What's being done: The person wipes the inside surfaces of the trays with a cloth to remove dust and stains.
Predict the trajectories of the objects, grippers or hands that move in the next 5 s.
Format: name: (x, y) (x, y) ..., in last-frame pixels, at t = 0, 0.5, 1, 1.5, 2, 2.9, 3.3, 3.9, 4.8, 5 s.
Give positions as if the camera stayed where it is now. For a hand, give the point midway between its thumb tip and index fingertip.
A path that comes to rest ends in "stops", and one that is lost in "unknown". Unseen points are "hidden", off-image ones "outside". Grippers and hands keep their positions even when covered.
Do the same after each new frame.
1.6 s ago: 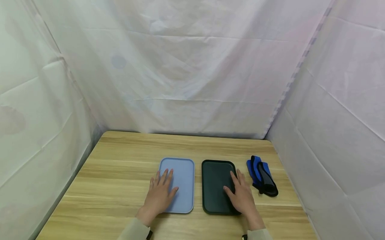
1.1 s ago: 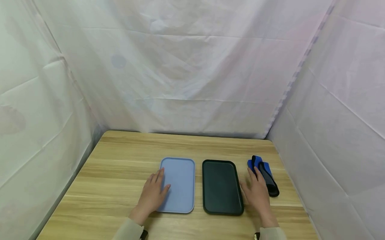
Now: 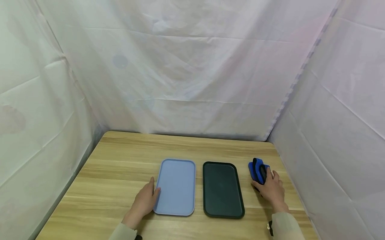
blue cloth with black trim: (260, 172) (260, 172) (260, 171) (258, 172) (246, 172) (212, 169) (204, 167) (191, 166) (187, 167) (187, 167)
right hand: (262, 176) (262, 175) (264, 176) (262, 176) (251, 175) (217, 171) (207, 169) (191, 170) (184, 173) (184, 173)

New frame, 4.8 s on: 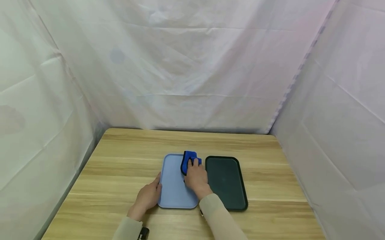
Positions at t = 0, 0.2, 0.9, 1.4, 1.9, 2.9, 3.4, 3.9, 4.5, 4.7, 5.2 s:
blue cloth with black trim: (189, 162) (189, 162) (186, 162) (184, 162) (181, 162) (178, 162) (177, 161) (176, 161) (172, 162) (171, 163) (169, 166)
right hand: (187, 168) (186, 168) (182, 169) (180, 169) (178, 168) (175, 168) (174, 168) (172, 167) (170, 170) (169, 170) (168, 174)

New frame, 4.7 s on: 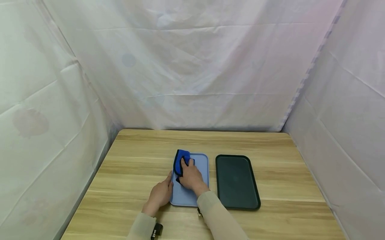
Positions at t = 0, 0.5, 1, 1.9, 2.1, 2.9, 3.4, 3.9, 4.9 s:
blue cloth with black trim: (182, 161) (180, 164) (180, 167) (179, 172) (179, 174) (178, 177) (178, 179) (180, 179) (185, 180)
right hand: (180, 168) (179, 172) (178, 175) (177, 180) (177, 181) (176, 186) (176, 188) (178, 189) (184, 190)

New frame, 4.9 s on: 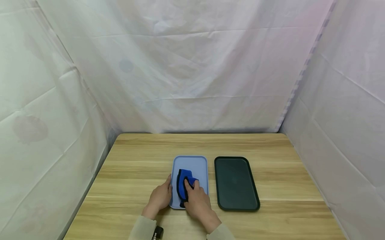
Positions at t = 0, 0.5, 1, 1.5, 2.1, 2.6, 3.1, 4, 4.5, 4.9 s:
blue cloth with black trim: (185, 182) (188, 182) (192, 182) (194, 181) (195, 179) (195, 176) (195, 173) (196, 166) (196, 166) (196, 163)
right hand: (183, 193) (187, 193) (190, 192) (193, 191) (194, 189) (194, 185) (194, 181) (195, 173) (195, 172) (195, 169)

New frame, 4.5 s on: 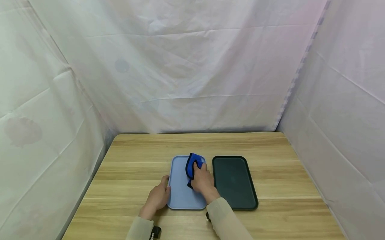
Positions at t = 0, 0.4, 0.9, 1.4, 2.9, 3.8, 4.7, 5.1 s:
blue cloth with black trim: (194, 165) (194, 163) (191, 162) (187, 162) (177, 165) (177, 174) (176, 180) (177, 181)
right hand: (193, 172) (193, 169) (190, 169) (186, 168) (175, 173) (174, 184) (174, 190) (175, 191)

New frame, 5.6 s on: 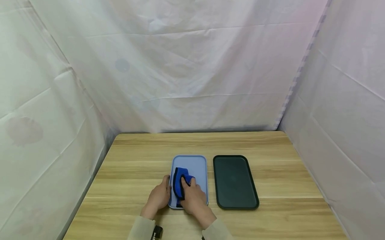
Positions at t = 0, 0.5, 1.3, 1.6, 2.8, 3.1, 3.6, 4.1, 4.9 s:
blue cloth with black trim: (181, 181) (186, 181) (190, 181) (192, 181) (194, 176) (194, 174) (194, 171) (194, 169) (194, 167)
right hand: (180, 191) (184, 191) (189, 191) (191, 191) (194, 186) (194, 184) (195, 179) (195, 177) (194, 174)

